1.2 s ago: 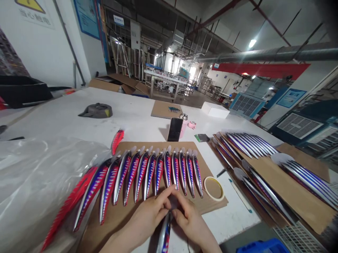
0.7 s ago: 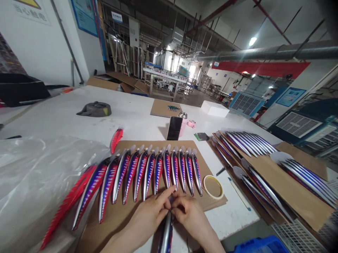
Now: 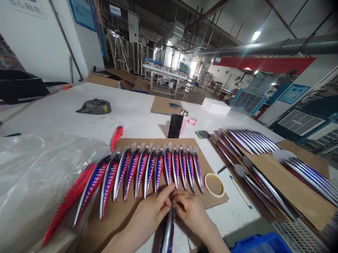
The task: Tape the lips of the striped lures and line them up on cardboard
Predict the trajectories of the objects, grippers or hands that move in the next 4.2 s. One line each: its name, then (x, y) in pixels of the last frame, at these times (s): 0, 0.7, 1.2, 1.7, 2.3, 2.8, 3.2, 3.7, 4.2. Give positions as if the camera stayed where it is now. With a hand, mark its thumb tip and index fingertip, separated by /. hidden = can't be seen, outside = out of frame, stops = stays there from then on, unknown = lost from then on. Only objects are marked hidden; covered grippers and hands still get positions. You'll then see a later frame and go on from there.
purple striped fishing lure: (168, 230) (170, 228) (170, 229) (170, 229) (170, 229) (171, 230) (170, 231) (170, 228) (189, 215)
left hand: (163, 207)/(176, 188) (168, 206)/(174, 205) (167, 205)/(169, 209) (164, 205)/(172, 205) (167, 205)/(170, 211) (167, 205)/(169, 211) (168, 204)/(169, 212) (166, 204)/(168, 211) (164, 204)/(173, 194)
right hand: (177, 205)/(170, 209) (179, 206)/(174, 211) (179, 205)/(173, 209) (179, 208)/(175, 211) (178, 208)/(175, 210) (175, 210)/(178, 213) (179, 207)/(174, 211) (172, 231)/(174, 209) (193, 220)/(190, 198)

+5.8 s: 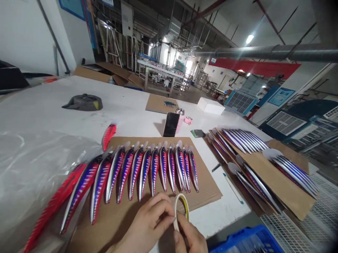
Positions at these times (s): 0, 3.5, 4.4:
purple striped fishing lure: hidden (169, 213) (165, 230)
roll of masking tape: (182, 212) (210, 185) (210, 185)
left hand: (170, 215)/(170, 221) (164, 212)/(161, 177) (158, 208)/(169, 184)
right hand: (179, 230)/(174, 212) (181, 208)/(177, 194) (171, 210)/(164, 210)

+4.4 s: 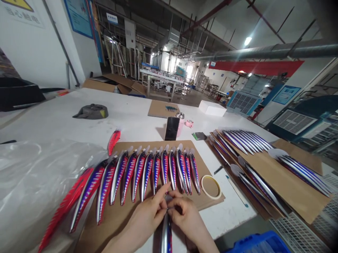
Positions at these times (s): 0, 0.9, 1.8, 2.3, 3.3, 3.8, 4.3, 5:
purple striped fishing lure: (167, 232) (169, 232) (168, 231) (169, 230) (168, 231) (164, 232) (197, 206) (189, 166)
left hand: (160, 210)/(170, 186) (164, 211)/(169, 206) (161, 209)/(168, 208) (164, 207)/(167, 213) (164, 206)/(165, 213) (163, 206)/(165, 213) (164, 208)/(172, 202) (165, 212)/(171, 215)
right hand: (172, 212)/(166, 212) (175, 210)/(170, 214) (175, 210)/(169, 214) (175, 209)/(171, 213) (175, 207)/(171, 214) (166, 238)/(167, 219) (196, 218)/(197, 197) (209, 181)/(207, 174)

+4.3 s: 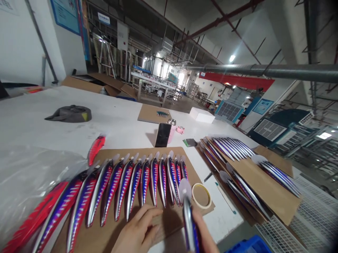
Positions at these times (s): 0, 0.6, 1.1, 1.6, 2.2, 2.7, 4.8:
purple striped fishing lure: (189, 219) (180, 176) stops
roll of masking tape: (201, 196) (200, 196) (183, 235) (180, 235) (183, 233) (179, 235) (201, 199)
left hand: (153, 225)/(161, 216) (153, 229)/(161, 231) (158, 239)/(171, 219) (160, 239)/(161, 248) (162, 240)/(166, 242) (160, 245)/outside unknown
right hand: (187, 232)/(188, 208) (200, 190)/(198, 182) (191, 249)/(187, 241) unknown

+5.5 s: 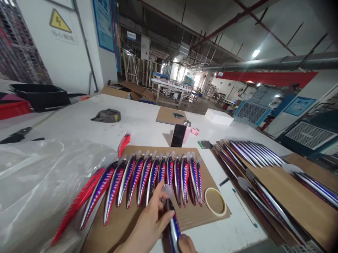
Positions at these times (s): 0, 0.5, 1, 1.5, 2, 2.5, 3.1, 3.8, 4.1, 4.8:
purple striped fishing lure: (173, 223) (170, 238) (171, 243) stops
left hand: (167, 210)/(162, 183) (166, 236)/(177, 195) (164, 220)/(178, 197) (165, 218)/(178, 197) (166, 218)/(178, 198) (165, 218)/(178, 198) (167, 217)/(176, 208) (169, 217)/(171, 221) (168, 216)/(170, 221) (167, 213)/(170, 219)

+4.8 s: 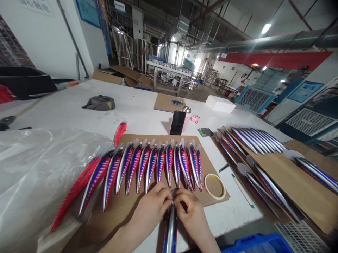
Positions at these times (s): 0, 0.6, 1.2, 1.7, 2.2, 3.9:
purple striped fishing lure: (171, 226) (172, 226) (172, 226) (172, 223) hidden (173, 161)
roll of masking tape: (215, 186) (215, 186) (215, 186) (215, 186) (215, 186) (191, 213)
left hand: (167, 198)/(169, 204) (168, 201)/(170, 207) (167, 201)/(170, 206) (166, 200)/(169, 207) (161, 191)/(168, 183) (175, 213)/(175, 221)
right hand: (180, 202)/(174, 208) (179, 204)/(173, 199) (179, 203)/(175, 207) (172, 224)/(174, 203) unknown

